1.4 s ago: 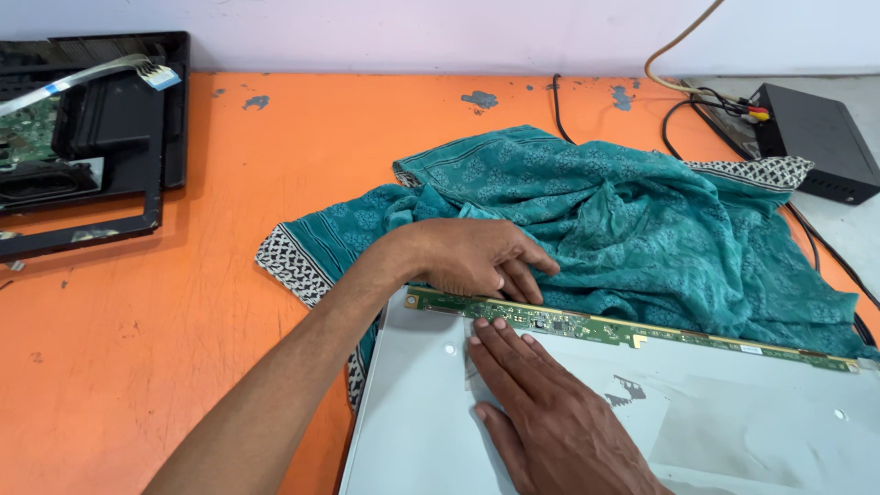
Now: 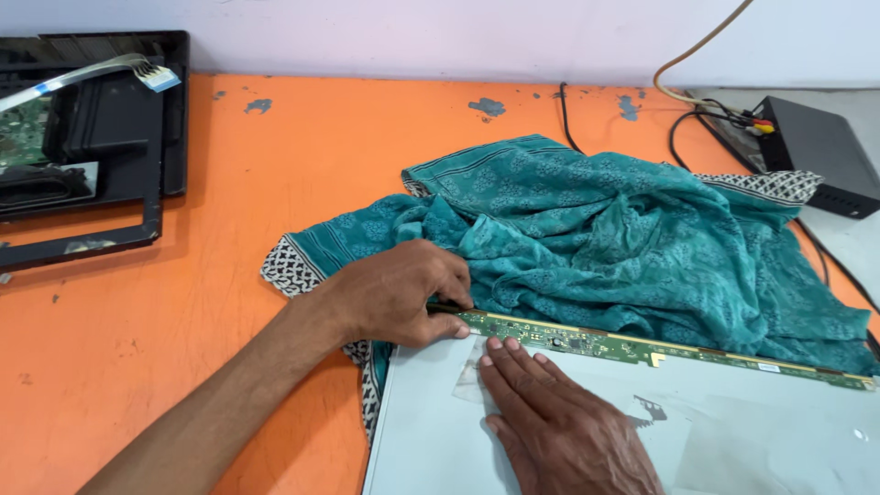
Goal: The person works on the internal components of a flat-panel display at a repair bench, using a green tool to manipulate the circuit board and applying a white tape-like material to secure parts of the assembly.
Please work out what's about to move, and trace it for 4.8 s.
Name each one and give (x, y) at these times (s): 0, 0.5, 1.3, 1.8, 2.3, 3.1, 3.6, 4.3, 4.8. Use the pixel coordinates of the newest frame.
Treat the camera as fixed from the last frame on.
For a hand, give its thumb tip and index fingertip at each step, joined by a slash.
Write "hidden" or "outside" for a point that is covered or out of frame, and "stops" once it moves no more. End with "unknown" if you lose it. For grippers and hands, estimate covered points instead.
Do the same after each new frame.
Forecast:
translucent white tape-like sheet: (473, 374) (464, 384) (465, 376) (459, 380) (455, 387) (448, 386) (484, 379) (482, 379) (496, 376)
green tester screwdriver: hidden hidden hidden hidden hidden hidden hidden (571, 402) (550, 382)
left hand: (462, 336)/(463, 315) (443, 342)/(471, 316) (436, 342)/(465, 315) (437, 341)/(468, 314) (435, 344)/(467, 315) (446, 347)/(458, 311) (477, 429)/(451, 374) (464, 427)/(471, 374) (451, 404)/(469, 364)
right hand: (493, 427)/(493, 369) (493, 439)/(486, 374) (482, 438)/(489, 370) (484, 443)/(482, 374) (480, 444)/(473, 379) (493, 442)/(474, 377) (592, 493)/(576, 461) (591, 449)/(581, 410) (571, 427)/(553, 384)

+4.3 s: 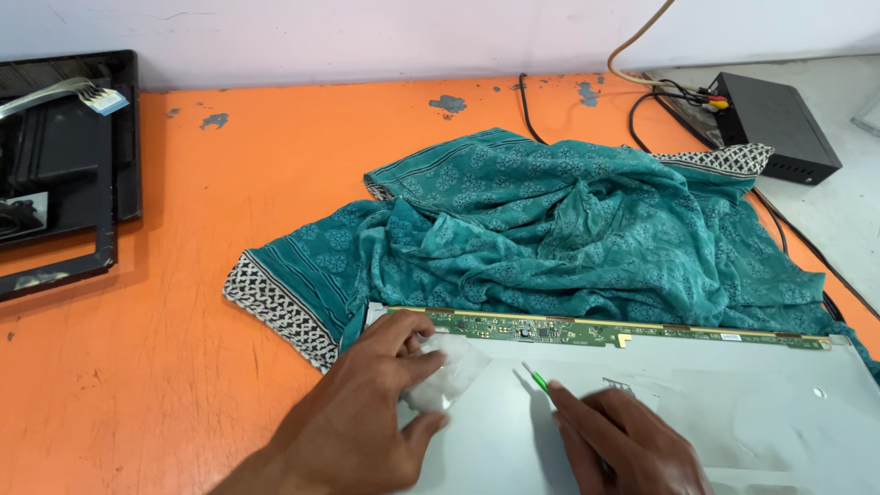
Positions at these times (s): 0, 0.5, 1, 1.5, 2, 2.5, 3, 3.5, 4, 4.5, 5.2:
green tester screwdriver: (546, 386) (523, 368) (512, 360) (504, 353) (502, 351) (500, 348) (492, 345) stops
left hand: (437, 420)/(442, 367) (423, 398)/(438, 358) (428, 384)/(435, 353) (425, 391)/(436, 356) (418, 396)/(434, 359) (427, 400)/(437, 357) (423, 402)/(433, 361) (423, 398)/(430, 364) (421, 402)/(423, 376) (422, 394)/(433, 361) (419, 392)/(419, 375)
right hand: (568, 430)/(555, 393) (546, 411)/(526, 370) (531, 400)/(516, 365) (520, 389)/(508, 357) (523, 392)/(505, 355) (519, 388)/(506, 357) (521, 387)/(504, 354) (518, 392)/(497, 353) stops

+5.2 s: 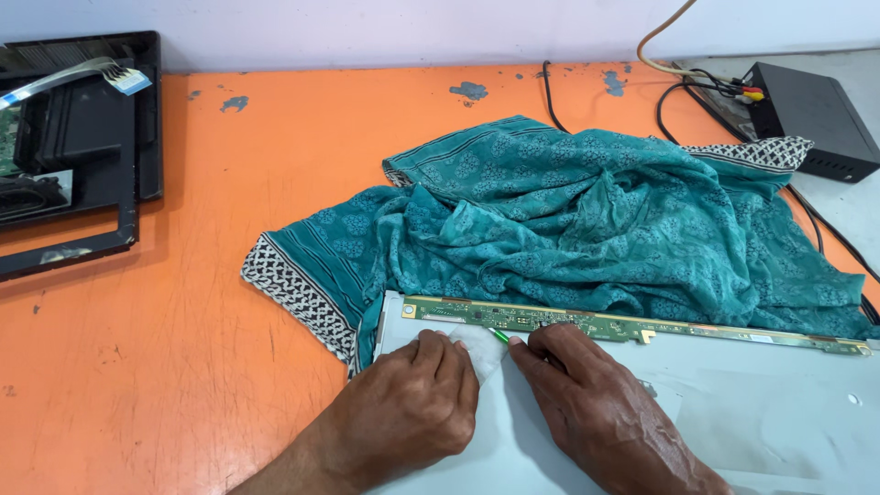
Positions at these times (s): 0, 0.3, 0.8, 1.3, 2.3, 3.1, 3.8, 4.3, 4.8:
translucent white tape-like sheet: (477, 352) (478, 351) (478, 350) (478, 352) (473, 347) (476, 349) (453, 352) (451, 356) (460, 359)
green tester screwdriver: (505, 340) (507, 340) (506, 341) (505, 341) (504, 336) (526, 351) (555, 332) (555, 332) (546, 333)
left hand: (434, 384)/(434, 367) (436, 390)/(433, 370) (440, 375)/(441, 350) (439, 379)/(443, 346) (438, 373)/(436, 334) (432, 375)/(433, 348) (418, 367)/(432, 308) (412, 358)/(435, 330) (414, 360)/(439, 348)
right hand: (540, 391)/(517, 347) (538, 389)/(519, 349) (537, 387)/(518, 347) (535, 392)/(517, 349) (536, 393)/(518, 346) (542, 396)/(521, 346) (499, 389)/(482, 347) (491, 380)/(482, 347) (563, 358)/(559, 328)

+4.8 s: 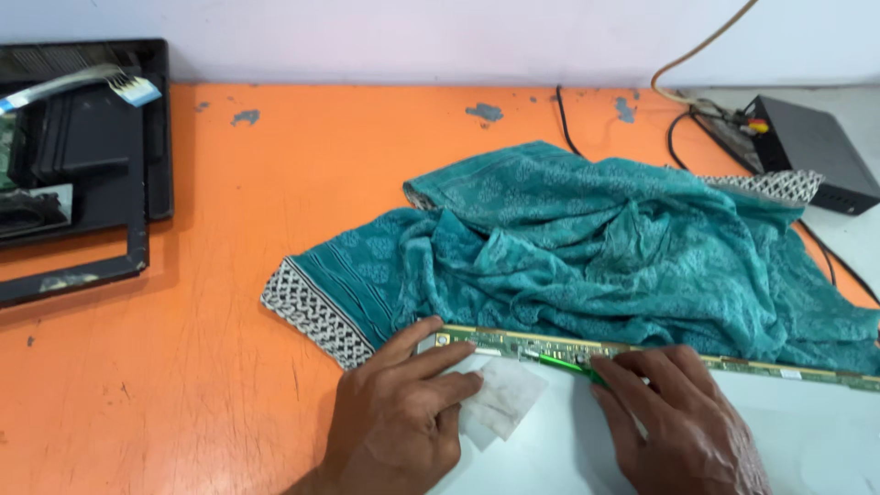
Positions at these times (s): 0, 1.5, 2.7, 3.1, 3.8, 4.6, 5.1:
translucent white tape-like sheet: (496, 397) (504, 395) (505, 395) (510, 405) (506, 411) (448, 409) (446, 397)
green tester screwdriver: (586, 371) (522, 267) stops
left hand: (446, 397)/(473, 385) (473, 381)/(458, 320) (476, 383)/(460, 324) (476, 382)/(463, 327) (476, 386)/(465, 331) (423, 333)/(448, 310) (419, 332)/(447, 312)
right hand: (598, 396)/(594, 364) (546, 419)/(531, 369) (539, 413)/(532, 371) (543, 422)/(533, 377) (550, 434)/(536, 382) (495, 433)/(470, 387) (484, 408)/(457, 376)

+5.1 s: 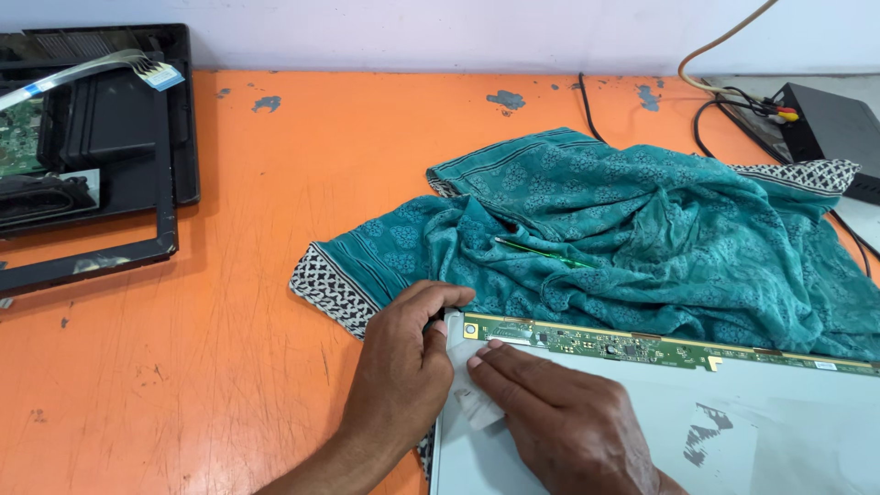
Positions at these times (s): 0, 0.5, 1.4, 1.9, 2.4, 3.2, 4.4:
translucent white tape-like sheet: (469, 386) (472, 388) (484, 381) (494, 385) (495, 388) (498, 386) (531, 382)
left hand: (441, 321)/(469, 300) (446, 328)/(470, 300) (463, 339)/(474, 314) (474, 339)/(483, 325) (443, 359)/(455, 336) (444, 354)/(457, 329) (449, 358)/(470, 321)
right hand: (508, 398)/(480, 366) (511, 412)/(498, 356) (518, 409)/(514, 368) (538, 420)/(525, 367) (539, 413)/(524, 366) (539, 422)/(524, 369) (575, 420)/(559, 367)

